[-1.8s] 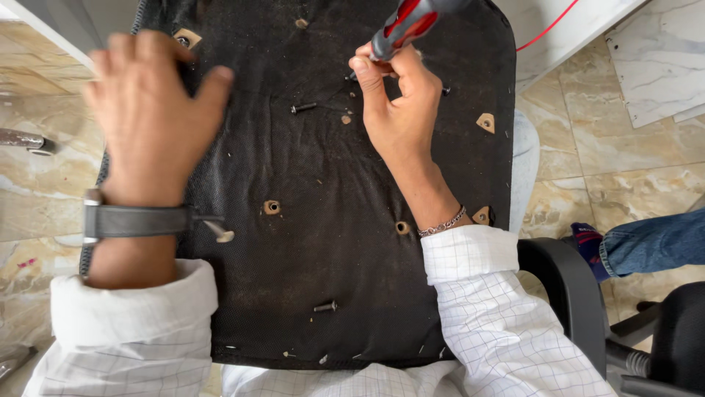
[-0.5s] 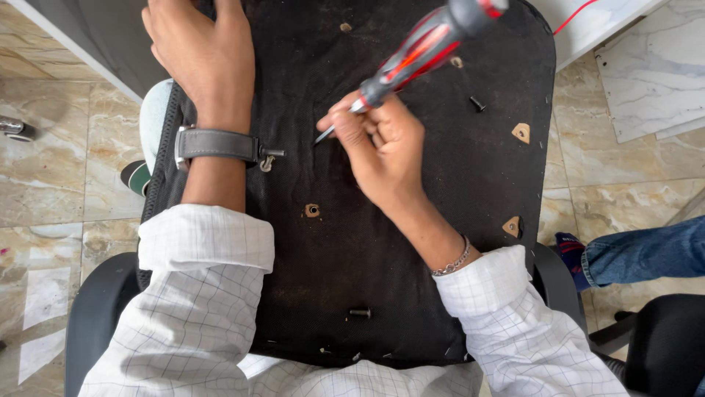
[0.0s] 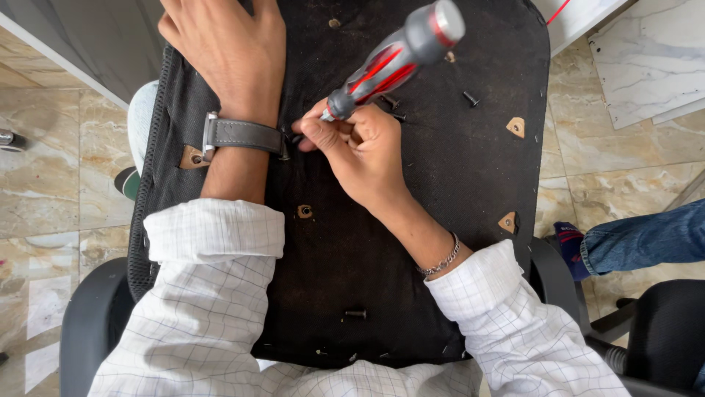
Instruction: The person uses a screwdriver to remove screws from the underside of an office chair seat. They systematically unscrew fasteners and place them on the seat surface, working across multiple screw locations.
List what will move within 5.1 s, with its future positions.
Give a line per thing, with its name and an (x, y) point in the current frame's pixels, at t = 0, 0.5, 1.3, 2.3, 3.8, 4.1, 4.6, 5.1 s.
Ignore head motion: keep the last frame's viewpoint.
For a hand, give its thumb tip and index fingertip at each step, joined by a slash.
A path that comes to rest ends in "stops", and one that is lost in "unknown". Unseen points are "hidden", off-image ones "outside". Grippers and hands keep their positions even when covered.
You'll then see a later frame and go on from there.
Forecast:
red and grey screwdriver: (377, 73) (419, 81) outside outside outside outside outside outside
short black screw: (295, 138) (314, 163) hidden hidden hidden hidden hidden hidden
left hand: outside (223, 3)/outside (231, 67)/(210, 41) (218, 42)/(206, 43) (222, 51)/(211, 42) (221, 50)/(214, 46) (209, 40)/(211, 48) (217, 43)/(218, 51)
right hand: (307, 121)/(305, 121) (331, 99)/(330, 99) (211, 15)/(224, 17) (194, 34)/(211, 35) (199, 27)/(209, 16) (200, 29)/(212, 30) (193, 32)/(201, 30) (194, 20)/(202, 14)

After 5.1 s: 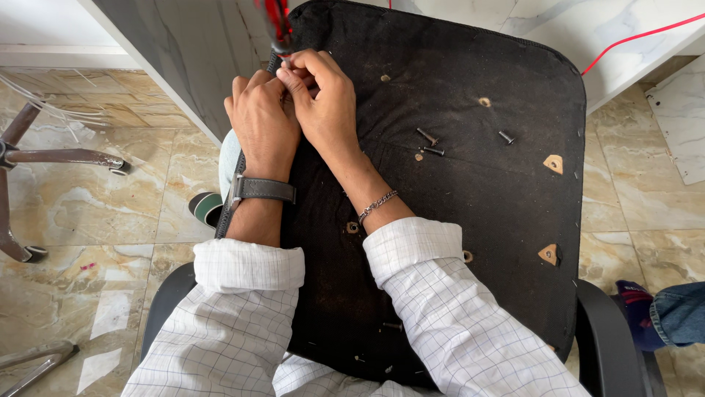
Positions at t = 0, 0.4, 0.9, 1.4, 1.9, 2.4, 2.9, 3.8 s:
red and grey screwdriver: (277, 24) (308, 28) (307, 26) (308, 21) (297, 23) (285, 26) (296, 29) (307, 39)
left hand: (291, 86)/(291, 92) (295, 89)/(291, 88) (293, 91)/(291, 92) (295, 88)/(290, 91) (293, 77)/(287, 50) (290, 74)/(286, 77) (297, 75)/(297, 75) (296, 90)/(284, 86)
right hand: (279, 69)/(284, 65) (288, 68)/(298, 74) (287, 66)/(294, 68) (289, 65)/(296, 66) (289, 64)/(293, 65) (285, 67)/(289, 52) (290, 63)/(293, 56) (286, 60)/(295, 64)

